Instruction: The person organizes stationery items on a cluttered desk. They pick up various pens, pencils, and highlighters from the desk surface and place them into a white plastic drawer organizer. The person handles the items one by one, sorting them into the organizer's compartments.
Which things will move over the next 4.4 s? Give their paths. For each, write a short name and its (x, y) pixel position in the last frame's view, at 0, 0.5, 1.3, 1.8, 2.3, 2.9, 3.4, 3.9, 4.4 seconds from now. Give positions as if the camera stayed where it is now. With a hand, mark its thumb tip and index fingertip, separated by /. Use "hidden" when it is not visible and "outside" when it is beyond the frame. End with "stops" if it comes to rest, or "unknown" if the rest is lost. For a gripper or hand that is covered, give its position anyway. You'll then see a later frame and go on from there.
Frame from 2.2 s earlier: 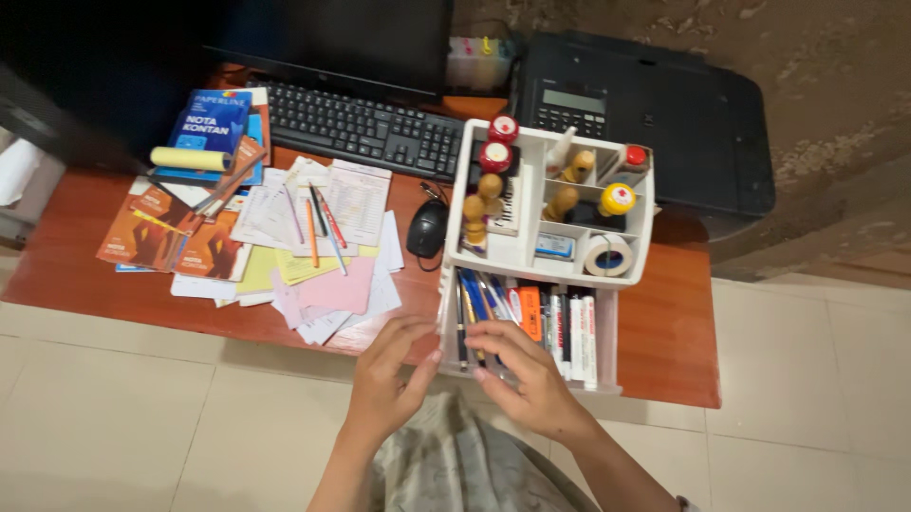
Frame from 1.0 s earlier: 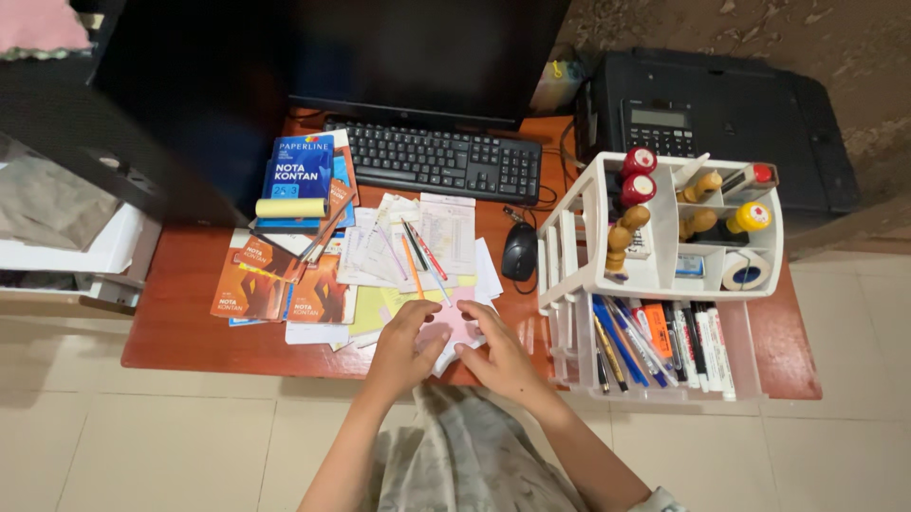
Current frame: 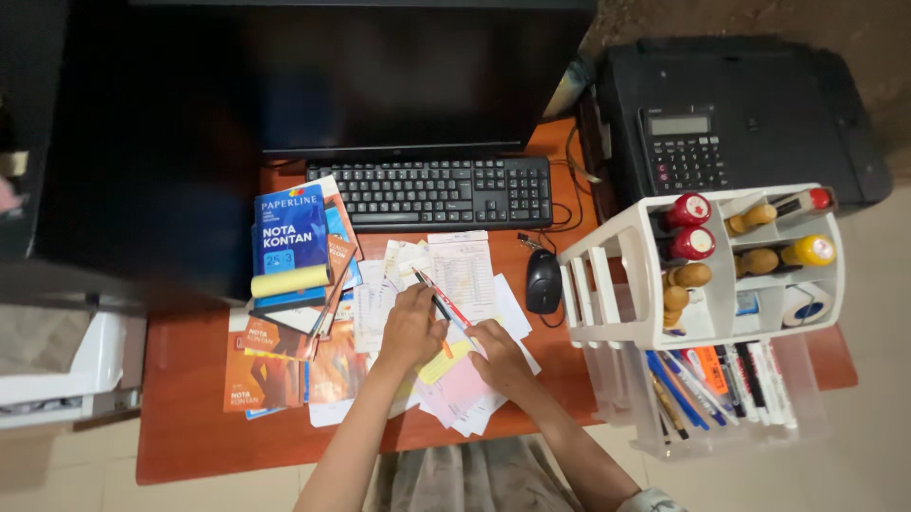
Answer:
light blue and white pen: (463, 333) (451, 317) (585, 360) (709, 409) (744, 412) (751, 412) (756, 410) (732, 393) (721, 394)
left hand: (442, 323)/(432, 289) (441, 317)/(433, 282) (576, 346)/(568, 292) (693, 392)/(680, 331) (723, 420)/(727, 374) (754, 457)/(760, 420) (769, 453)/(756, 414) (765, 430)/(753, 401) (755, 422)/(745, 401)
right hand: (472, 355)/(467, 334) (466, 350)/(463, 331) (589, 420)/(581, 390) (715, 485)/(708, 450) (749, 487)/(745, 451) (759, 480)/(752, 456) (786, 467)/(766, 445) (781, 446)/(758, 427) (770, 451)/(750, 424)

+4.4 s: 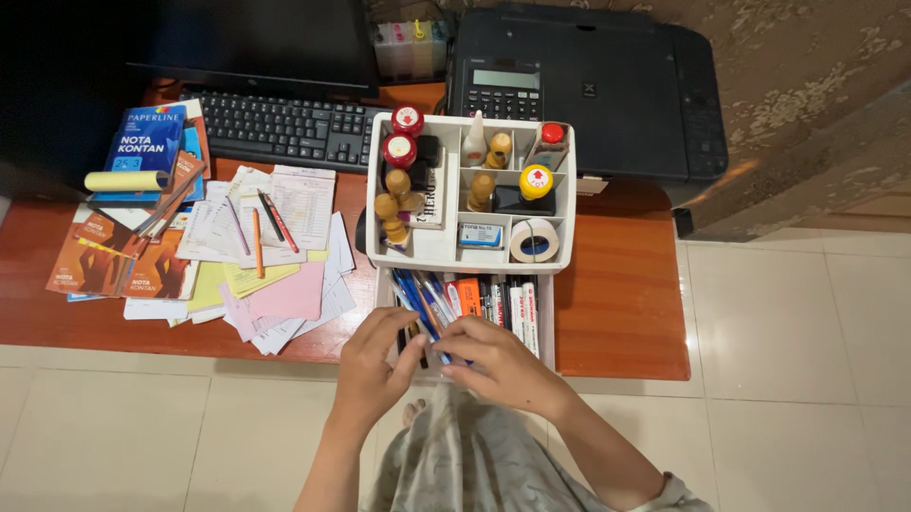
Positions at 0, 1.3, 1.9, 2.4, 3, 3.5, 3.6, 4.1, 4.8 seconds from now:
red pen: (282, 223) (282, 223) (282, 223) (282, 223) (282, 223) (282, 223) (282, 223) (282, 237) (260, 218)
left hand: (422, 336)/(413, 314) (270, 345)/(263, 319) (208, 324)/(200, 292) (217, 294)/(205, 262) (237, 263)/(233, 236) (250, 236)/(255, 209) (255, 234)/(261, 205) (262, 230)/(266, 207) (255, 220)/(264, 203)
right hand: (447, 373)/(438, 347) (307, 367)/(299, 331) (240, 339)/(238, 302) (237, 317)/(240, 269) (236, 290)/(244, 250) (258, 254)/(270, 226) (268, 250)/(278, 226) (294, 258)/(298, 244) (258, 249)/(263, 231)

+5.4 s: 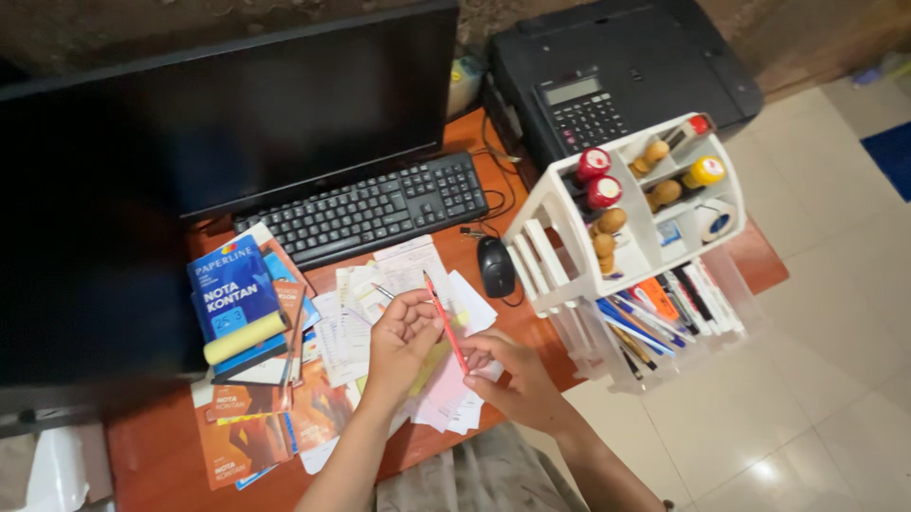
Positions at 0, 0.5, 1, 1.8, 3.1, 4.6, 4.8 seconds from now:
red pen: (447, 324) (527, 331) (616, 325) (655, 322) (651, 339) hidden hidden
left hand: (438, 321)/(434, 297) (519, 331)/(511, 301) (614, 348)/(605, 316) (669, 384)/(658, 339) (654, 362)/(643, 346) (476, 434)/(459, 409) (462, 429)/(444, 404)
right hand: (468, 382)/(460, 345) (549, 385)/(537, 358) (646, 379)/(635, 353) (674, 370)/(661, 345) (692, 384)/(667, 367) (496, 436)/(475, 402) (477, 429)/(456, 396)

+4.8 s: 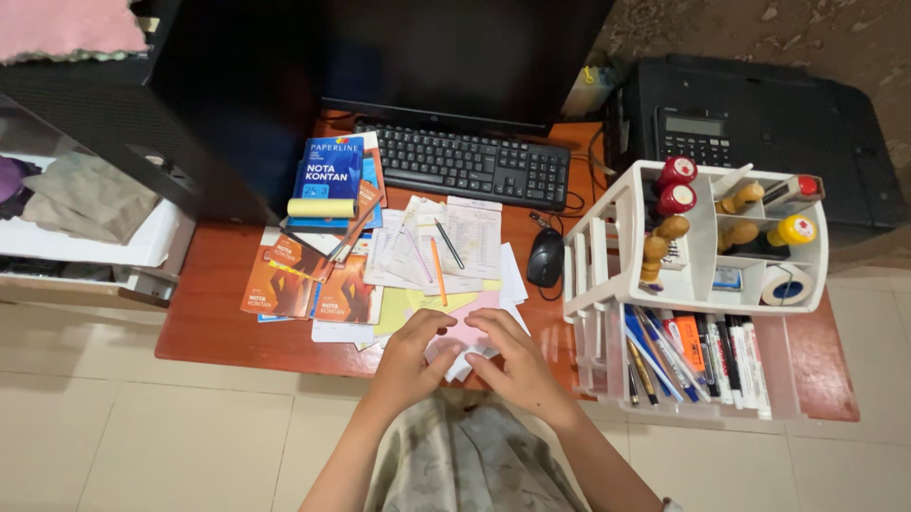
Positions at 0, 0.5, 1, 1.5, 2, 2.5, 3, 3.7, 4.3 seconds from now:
orange pen: (438, 270) (438, 270) (438, 270) (438, 278) (463, 256) (545, 290) (643, 354) (686, 361) (698, 367)
left hand: (458, 349)/(454, 322) (451, 304)/(445, 282) (436, 269)/(433, 251) (425, 258)/(435, 245) (449, 235)/(461, 214) (538, 266)/(546, 230) (632, 332)/(638, 288) (671, 341)/(683, 306) (656, 372)/(677, 317)
right hand: (470, 358)/(467, 321) (463, 332)/(461, 292) (455, 317)/(457, 283) (444, 318)/(443, 293) (465, 302)/(465, 283) (542, 352)/(546, 321) (638, 418)/(644, 379) (686, 429)/(681, 409) (720, 429)/(711, 409)

